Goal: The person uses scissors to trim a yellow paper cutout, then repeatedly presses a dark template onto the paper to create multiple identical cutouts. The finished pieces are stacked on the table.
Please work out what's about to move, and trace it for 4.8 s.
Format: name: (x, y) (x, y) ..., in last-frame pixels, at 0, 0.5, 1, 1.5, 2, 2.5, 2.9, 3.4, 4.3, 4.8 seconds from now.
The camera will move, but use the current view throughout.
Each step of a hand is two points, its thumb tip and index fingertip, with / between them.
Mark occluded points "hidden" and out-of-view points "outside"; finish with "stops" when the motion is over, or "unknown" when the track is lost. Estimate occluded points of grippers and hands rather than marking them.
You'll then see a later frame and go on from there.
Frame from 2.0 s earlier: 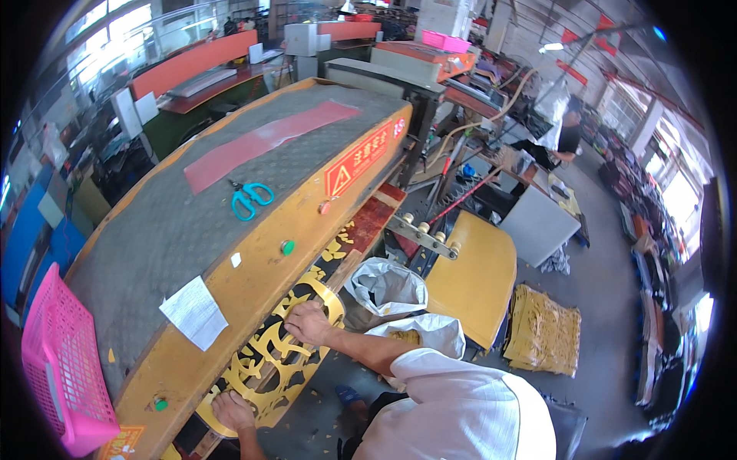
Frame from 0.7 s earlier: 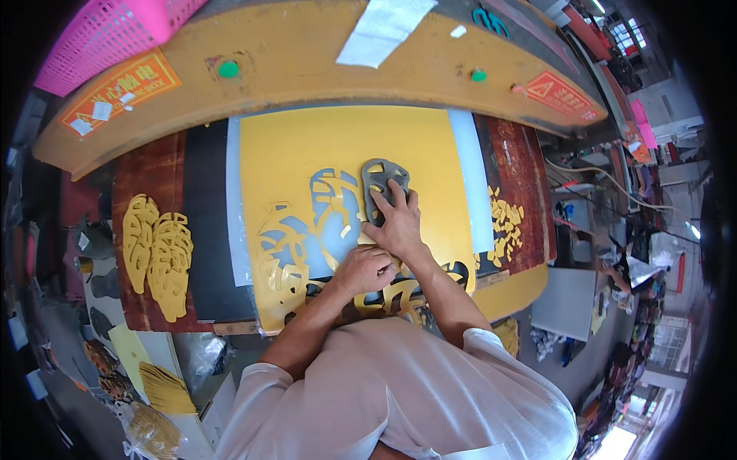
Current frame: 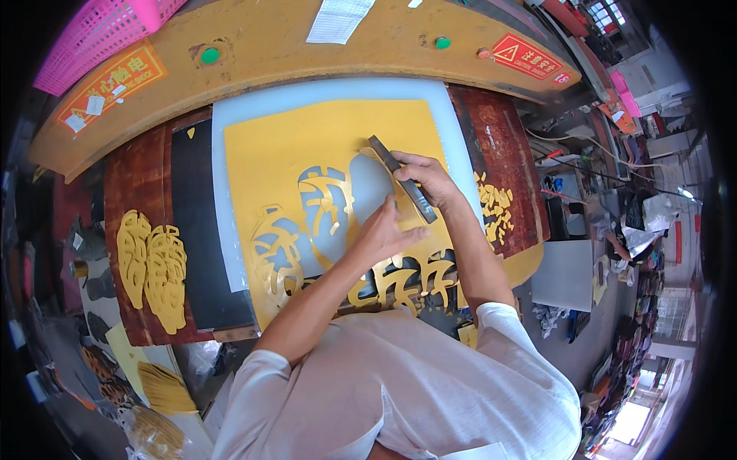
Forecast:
dark metal cutting die: (403, 179) (417, 173) (423, 173) (423, 193) stops
yellow perforated cutout: (397, 198) (293, 247) (251, 240) (239, 256) (241, 253) (247, 256) (262, 255) (269, 260) (278, 244) (273, 254)
left hand: (415, 225)/(394, 204) (265, 252)/(267, 264) (211, 258)/(222, 244) (207, 284)/(213, 274) (229, 245)/(215, 248) (237, 265)/(239, 268) (283, 275)/(274, 258) (242, 251)/(225, 236) (262, 253)/(270, 251) (264, 254)/(270, 252)
right hand: (399, 173)/(391, 158) (425, 159)/(402, 146) (413, 201)/(420, 176) (340, 210)/(334, 196) (254, 238)/(254, 237) (273, 258)/(266, 256) (283, 260)/(280, 267) (302, 258)/(303, 258) (302, 233)/(301, 235) (288, 239)/(279, 230)

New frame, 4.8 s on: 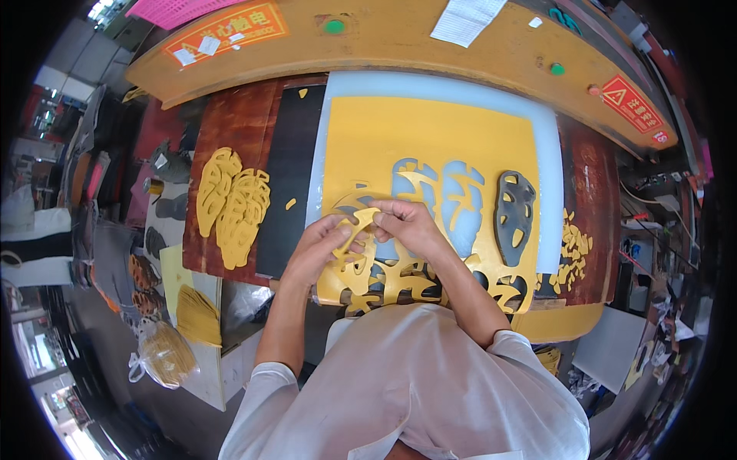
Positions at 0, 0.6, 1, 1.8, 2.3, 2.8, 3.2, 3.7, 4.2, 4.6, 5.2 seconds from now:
dark metal cutting die: (514, 215) (514, 215) (514, 215) (514, 215) (531, 210) (520, 195) (510, 189) (513, 132) (510, 128) (508, 126) (505, 122)
large yellow sheet: (428, 190) (428, 190) (428, 190) (428, 190) (435, 194) (442, 188) (443, 178) (440, 152) (426, 146) (435, 133) (439, 144)
red-brown sliding press table with white cutting board: (409, 190) (409, 190) (409, 190) (409, 190) (409, 190) (409, 190) (409, 190) (427, 159) (428, 148) (467, 143) (432, 152)
yellow perforated cutout: (358, 227) (371, 239) (215, 283) (226, 189) (231, 189) (231, 189) (231, 189) hidden hidden hidden hidden
left hand: (348, 223)/(354, 224) (367, 239)/(374, 241) (207, 234)/(218, 226) (230, 185)/(223, 176) (444, 243)/(450, 218) (443, 223)/(449, 198) (443, 225)/(449, 198) (429, 215)/(431, 200) (417, 136)/(412, 129) (411, 132)/(405, 131) (430, 163)/(427, 160)
right hand: (375, 217)/(369, 206) (410, 206)/(407, 219) (448, 227)/(446, 234) (495, 235)/(501, 227) (521, 218)/(536, 201) (504, 218)/(518, 199) (492, 213)/(505, 194) (511, 148)/(518, 139) (536, 115)/(554, 105) (498, 144)/(500, 146) (512, 173)/(512, 172)

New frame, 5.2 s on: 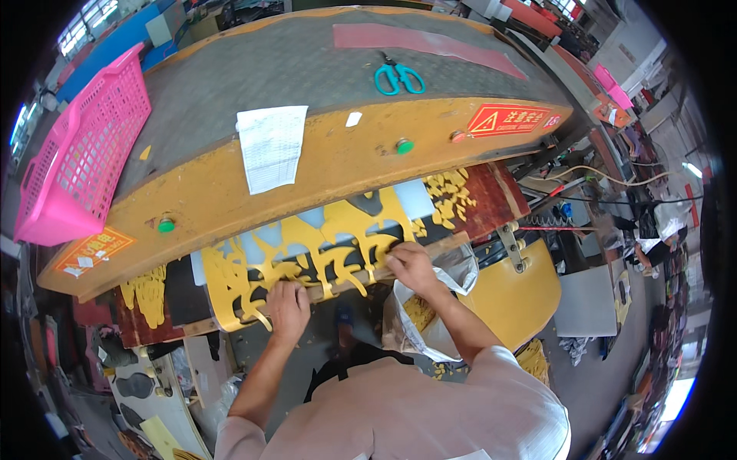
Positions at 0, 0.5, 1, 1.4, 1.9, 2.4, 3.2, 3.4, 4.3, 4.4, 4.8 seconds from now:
dark metal cutting die: (366, 202) (380, 245) (432, 277) (434, 277) (435, 273) (434, 273) (402, 313) (402, 313) (403, 302) (400, 303) (424, 308)
large yellow sheet: (311, 253) (318, 286) (324, 310) (324, 310) (324, 310) (324, 310) (324, 310) (324, 310) (320, 324) (321, 316) (330, 317)
red-brown sliding press table with white cutting board: (317, 247) (320, 309) stops
yellow perforated cutout: hidden hidden (419, 293) (332, 304) (271, 375) (245, 367) (278, 407) (287, 446) (181, 386) stops
left hand: (303, 288)/(299, 287) (402, 317)/(399, 315) (452, 324)/(418, 293) (315, 330)/(317, 330) (243, 393)/(251, 397) (224, 398)/(226, 397) (278, 402)/(280, 400) (284, 426)/(284, 429) (270, 368)/(254, 347) (279, 349)/(261, 326) (291, 354)/(273, 328)
right hand: (391, 255)/(392, 252) (375, 281)/(378, 249) (424, 265)/(419, 263) (431, 261)/(423, 265) (438, 250)/(428, 260) (438, 257)/(430, 259) (287, 407)/(275, 392) (292, 412)/(293, 410) (408, 311)/(424, 282) (400, 313)/(415, 281) (422, 319)/(429, 290)

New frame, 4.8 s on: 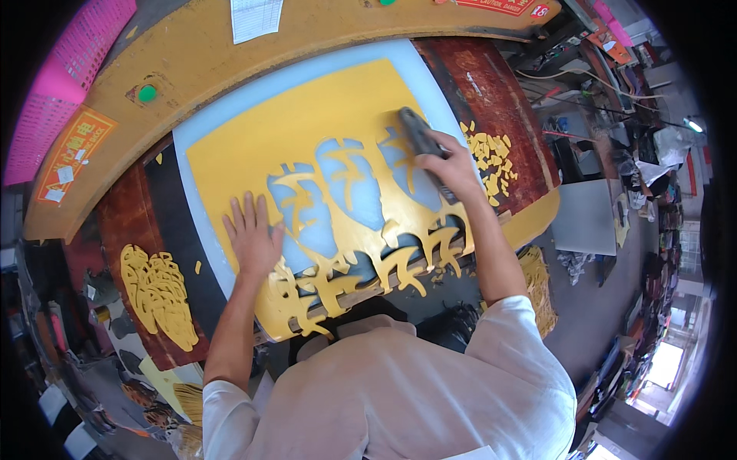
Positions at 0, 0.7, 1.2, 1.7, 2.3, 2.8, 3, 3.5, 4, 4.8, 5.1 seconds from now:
dark metal cutting die: (424, 149) (434, 188) (420, 183) (368, 188) (277, 196) (281, 198) (281, 199) (281, 199) (302, 202) stops
large yellow sheet: (322, 184) (353, 204) (346, 203) (345, 213) (347, 215) (347, 218) (347, 218) (347, 218) (354, 207) (352, 197) (341, 166)
red-brown sliding press table with white cutting board: (322, 184) (322, 184) (322, 184) (322, 184) (322, 184) (322, 184) (322, 184) (322, 184) (312, 203) (314, 208) (304, 181)
left hand: (282, 227)/(261, 200) (296, 241)/(273, 212) (306, 241)/(294, 217) (284, 257)/(258, 230) (290, 264)/(266, 240) (284, 264)/(261, 240) (284, 264)/(261, 240) (284, 263)/(261, 241) (281, 323)/(270, 308) (306, 312)/(294, 320) (278, 264)/(269, 273)
right hand: (424, 163)/(427, 138) (462, 179)/(438, 170) (451, 170)/(421, 167) (357, 199)/(369, 175) (274, 235)/(275, 205) (286, 245)/(275, 213) (288, 247)/(273, 217) (288, 239)/(278, 210) (340, 206)/(340, 184) (335, 202)/(335, 179) (313, 154)/(311, 133)

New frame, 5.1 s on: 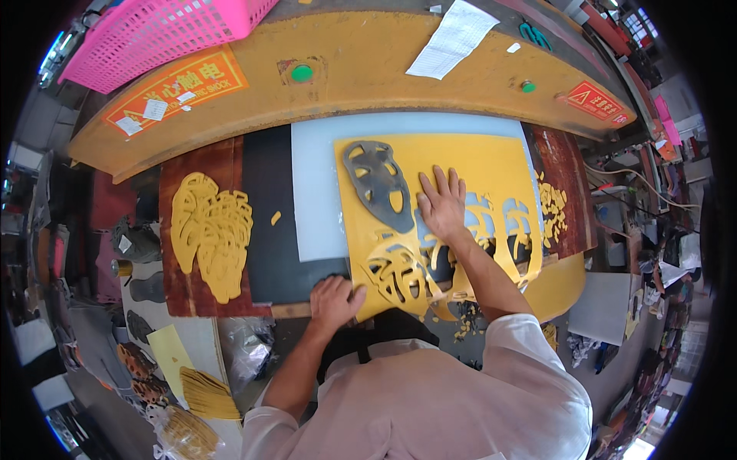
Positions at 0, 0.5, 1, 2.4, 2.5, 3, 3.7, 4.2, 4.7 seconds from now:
dark metal cutting die: (378, 184) (378, 184) hidden (363, 157) (365, 172) (417, 198) (418, 198) (441, 209) (450, 237)
large yellow sheet: (438, 213) (429, 173) (415, 149) (437, 185) (438, 198) (455, 238) (455, 238) (455, 238) (447, 231)
red-brown sliding press table with white cutting board: (386, 213) (395, 165) (405, 149) (396, 214) stops
yellow perforated cutout: hidden hidden hidden hidden hidden (403, 205) (399, 217) (363, 235) (379, 230)
left hand: (361, 286)/(349, 291) (337, 201)/(331, 205) (327, 148)/(321, 152) (336, 184)/(347, 199) (343, 202)/(351, 216) (412, 223)/(396, 220) (389, 233)/(386, 221) (345, 225)/(354, 226) (360, 188)/(360, 200)
right hand: (422, 195)/(423, 175) (463, 178)/(460, 170) (512, 105)/(521, 98) (355, 196)/(358, 160) (358, 212)/(358, 176) (422, 198)/(404, 178) (423, 194)/(405, 175) (445, 240)/(440, 202) (404, 192)/(402, 178)

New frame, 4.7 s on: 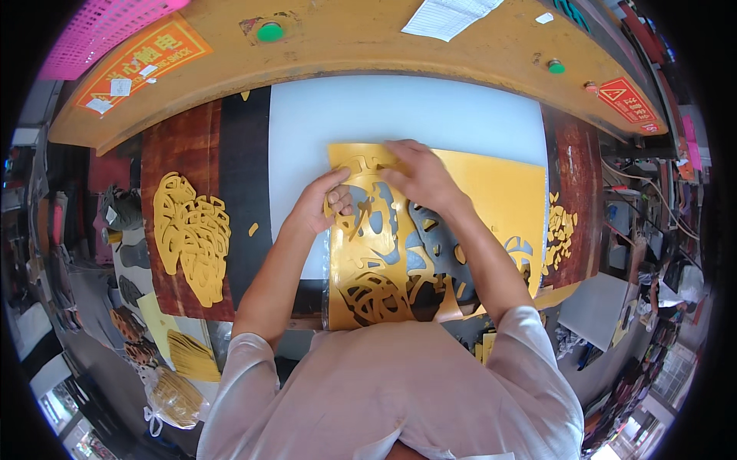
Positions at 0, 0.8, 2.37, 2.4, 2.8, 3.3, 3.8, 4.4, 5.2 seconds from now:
yellow perforated cutout: (363, 213) (368, 218) (271, 195) (281, 196) (338, 214) (330, 215) (339, 199) (321, 203) (290, 213)
left hand: (345, 164)/(343, 177) (350, 163)/(359, 174) (282, 175)/(280, 166) (294, 178)/(288, 166) (347, 217)/(343, 200) (331, 210)/(343, 190) (347, 190)/(341, 155) (320, 179)/(328, 164) (252, 182)/(265, 173)
right hand: (394, 172)/(395, 155) (377, 163)/(378, 166) (312, 211)/(306, 188) (312, 217)/(307, 192) (342, 212)/(342, 195) (341, 228)/(342, 223) (344, 200)/(334, 188) (340, 207)/(338, 187) (386, 206)/(385, 205)

